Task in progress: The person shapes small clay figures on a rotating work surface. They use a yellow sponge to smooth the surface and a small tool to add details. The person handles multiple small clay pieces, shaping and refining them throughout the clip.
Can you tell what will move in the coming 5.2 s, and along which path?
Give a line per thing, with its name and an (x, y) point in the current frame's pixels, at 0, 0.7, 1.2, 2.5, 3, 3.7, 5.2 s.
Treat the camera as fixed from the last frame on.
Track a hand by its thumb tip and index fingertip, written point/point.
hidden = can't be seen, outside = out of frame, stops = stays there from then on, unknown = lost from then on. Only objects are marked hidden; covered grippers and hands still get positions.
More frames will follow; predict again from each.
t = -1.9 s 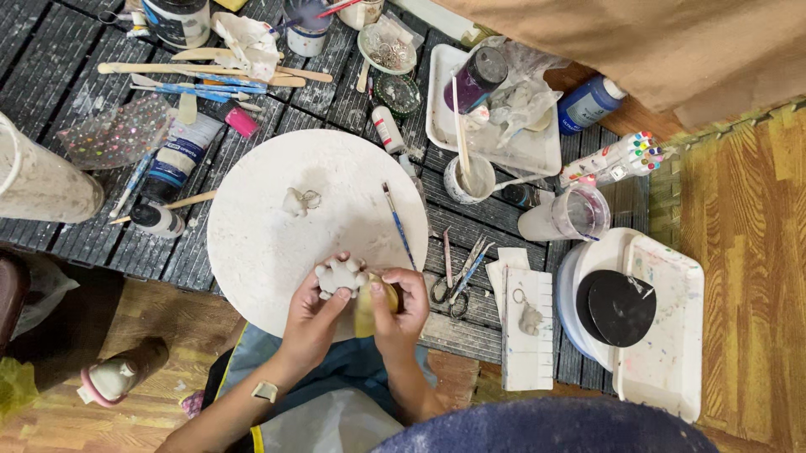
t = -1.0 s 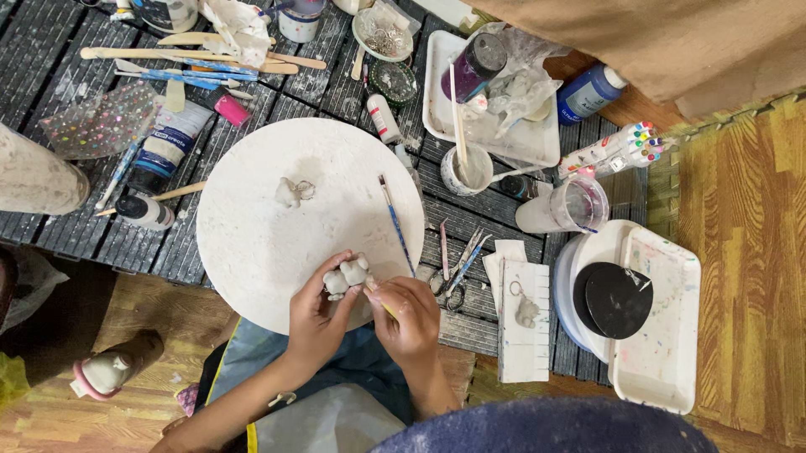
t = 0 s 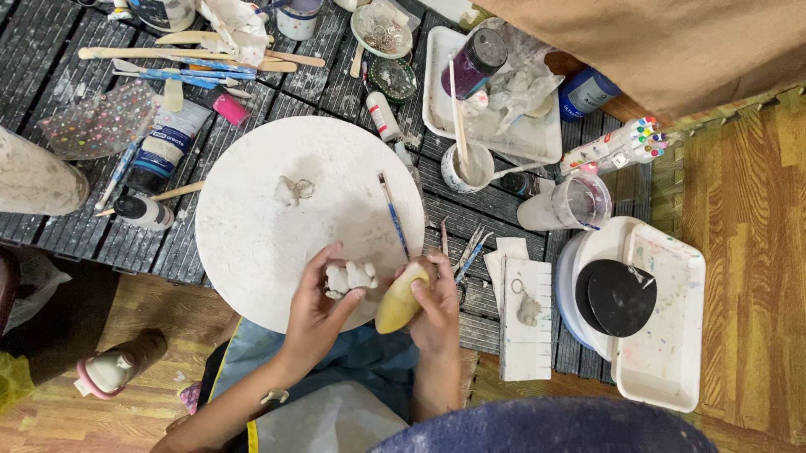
gray clay bear keychain figure: (349, 277) (350, 278) (352, 287) (352, 288) (347, 288) (349, 291) (363, 288)
round yellow sponge: (402, 298) (414, 290) (389, 301) (406, 314) (387, 311) (370, 323) (393, 310)
left hand: (360, 292)/(343, 251) (362, 295)/(357, 263) (363, 300)/(359, 270) (364, 302)/(357, 271) (362, 304)/(354, 271) (357, 302)/(354, 268) (362, 304)/(347, 254)
right hand: (414, 284)/(425, 253) (407, 279)/(412, 266) (376, 287)/(381, 271) (391, 297)/(391, 284) (374, 296)/(374, 284) (359, 309)/(359, 295) (366, 311)/(370, 288)

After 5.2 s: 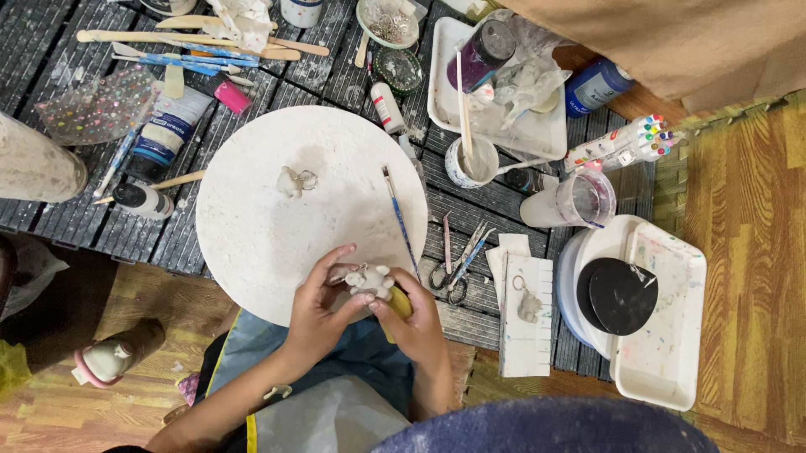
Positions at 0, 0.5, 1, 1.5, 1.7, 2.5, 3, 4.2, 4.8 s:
gray clay bear keychain figure: (369, 281) (373, 251) (363, 252) (363, 254) (366, 255) (369, 259) (365, 260) (354, 263) (357, 264)
round yellow sponge: (398, 303) (394, 286) (410, 286) (367, 266) (374, 265) (412, 262) (434, 260) (372, 219) (372, 219)
pink tweezers: (447, 243) (447, 243) (447, 243) (447, 243) (447, 243) (447, 243) (447, 243) (421, 294) (402, 298)
left hand: (368, 296)/(353, 245) (362, 289)/(366, 256) (364, 282)/(365, 253) (361, 279)/(357, 240) (364, 282)/(359, 242) (370, 283)/(367, 243) (367, 283)/(361, 245) (358, 285)/(351, 248) (356, 286)/(352, 246)
right hand: (372, 304)/(375, 281) (379, 268)/(392, 252) (402, 279)/(422, 257) (363, 274)/(361, 270) (374, 274)/(370, 272) (379, 275)/(373, 270) (423, 265)/(445, 245) (445, 318)/(435, 303) (387, 300)/(389, 290)

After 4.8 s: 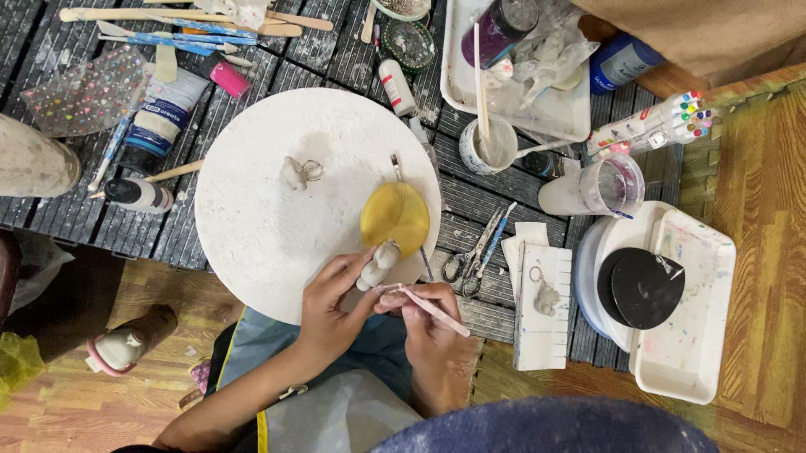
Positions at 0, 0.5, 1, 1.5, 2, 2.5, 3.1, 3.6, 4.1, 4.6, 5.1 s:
pink tweezers: (432, 310) (427, 311) (429, 312) (428, 313) (428, 315) (436, 312) (432, 311) (487, 250) (485, 231) stops
right hand: (411, 304)/(413, 292) (407, 295)/(410, 289) (406, 292)/(410, 290) (408, 293)/(411, 290) (406, 295)/(411, 293) (413, 291)/(416, 292) (408, 291)/(412, 291) (482, 247)/(477, 252) (397, 285)/(411, 258) (382, 281)/(388, 268) (382, 281)/(384, 265)

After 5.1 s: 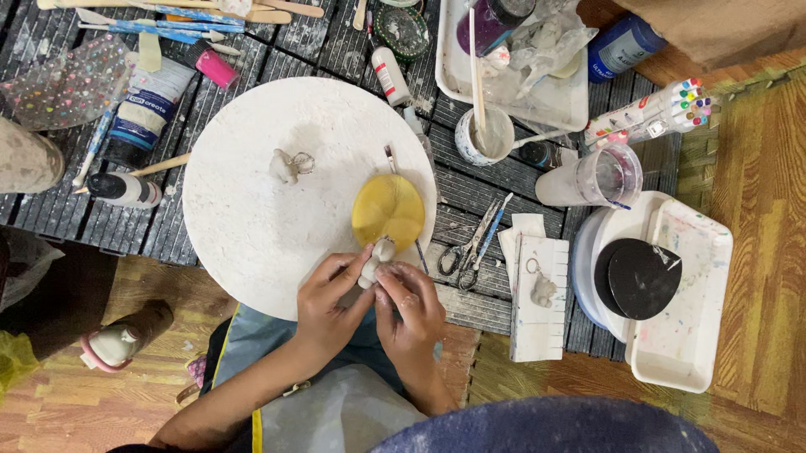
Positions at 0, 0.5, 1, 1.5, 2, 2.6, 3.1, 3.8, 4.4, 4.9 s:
gray clay bear keychain figure: (377, 262) (378, 261) (378, 261) (377, 263) (380, 272) (390, 276) (392, 282) stops
left hand: (375, 285)/(372, 245) (377, 285)/(371, 243) (375, 283)/(373, 243) (379, 284)/(372, 243) (369, 283)/(373, 264) (370, 292)/(384, 262) (367, 290)/(387, 270) (383, 298)/(390, 276) (376, 286)/(386, 269) (352, 271)/(380, 274)
right hand: (379, 286)/(381, 270) (388, 288)/(392, 276) (383, 281)/(384, 268) (409, 277)/(422, 251) (392, 284)/(402, 256) (401, 286)/(408, 257) (402, 290)/(410, 265) (406, 298)/(417, 274) stops

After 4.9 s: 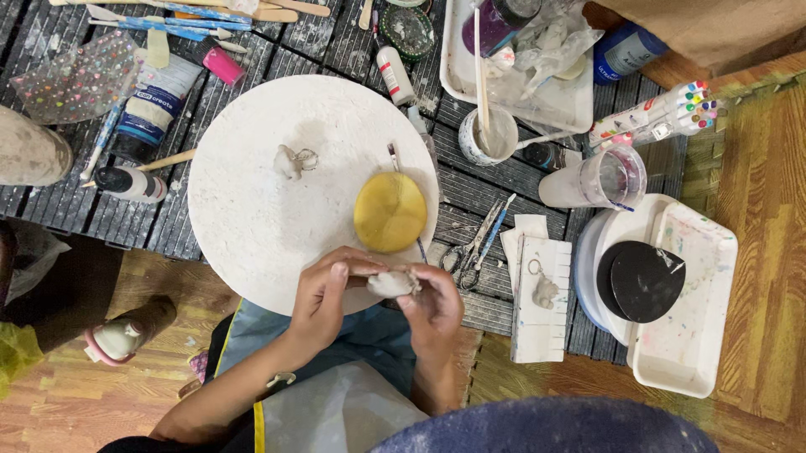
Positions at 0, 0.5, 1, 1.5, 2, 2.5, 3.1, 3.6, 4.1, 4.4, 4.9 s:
left hand: (351, 268)/(378, 271) (397, 323)/(398, 249) (400, 313)/(400, 258) (399, 300)/(397, 247) (400, 309)/(397, 249) (397, 308)/(395, 245) (393, 302)/(394, 252) (383, 284)/(384, 265) (379, 280)/(375, 273) (379, 284)/(383, 258) (394, 297)/(396, 255)
right hand: (400, 295)/(413, 271) (424, 280)/(425, 260) (435, 276)/(430, 281) (399, 303)/(420, 263) (419, 293)/(422, 268) (418, 292)/(423, 279) (404, 296)/(422, 259) (404, 295)/(422, 263) (397, 300)/(417, 268) (411, 293)/(423, 263) (423, 278)/(424, 266)

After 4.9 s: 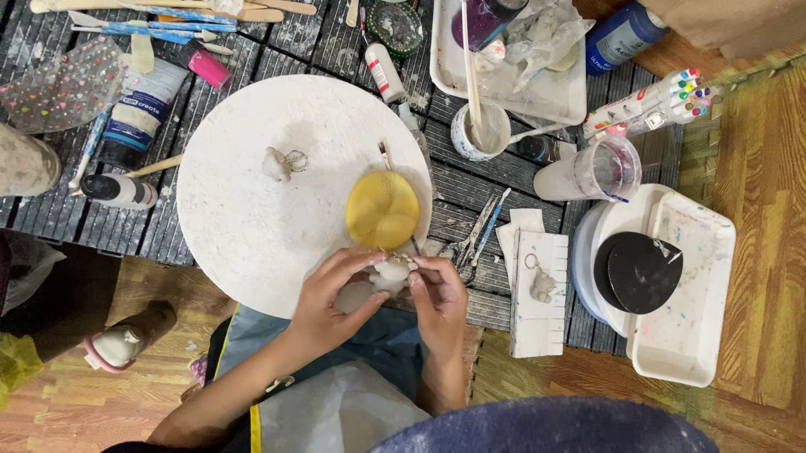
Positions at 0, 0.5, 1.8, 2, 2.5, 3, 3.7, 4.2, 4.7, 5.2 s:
gray clay bear keychain figure: (392, 273) (394, 274) (366, 269) (364, 279) (413, 334) (570, 417) (498, 383) (501, 375) (506, 373) (513, 356)
left hand: (384, 296)/(383, 254) (382, 296)/(383, 256) (379, 300)/(372, 239) (381, 308)/(370, 250) (406, 370)/(415, 305) (308, 363)/(308, 334) (281, 374)/(278, 349) (294, 357)/(292, 334) (302, 355)/(300, 333) (274, 336)/(259, 297)
right hand: (414, 276)/(414, 263) (431, 276)/(417, 266) (450, 258)/(456, 230) (420, 262)/(424, 232) (413, 333)/(413, 291) (539, 403)/(573, 390) (489, 387)/(506, 361) (492, 376)/(512, 351) (505, 375)/(534, 350) (545, 358)/(566, 354)

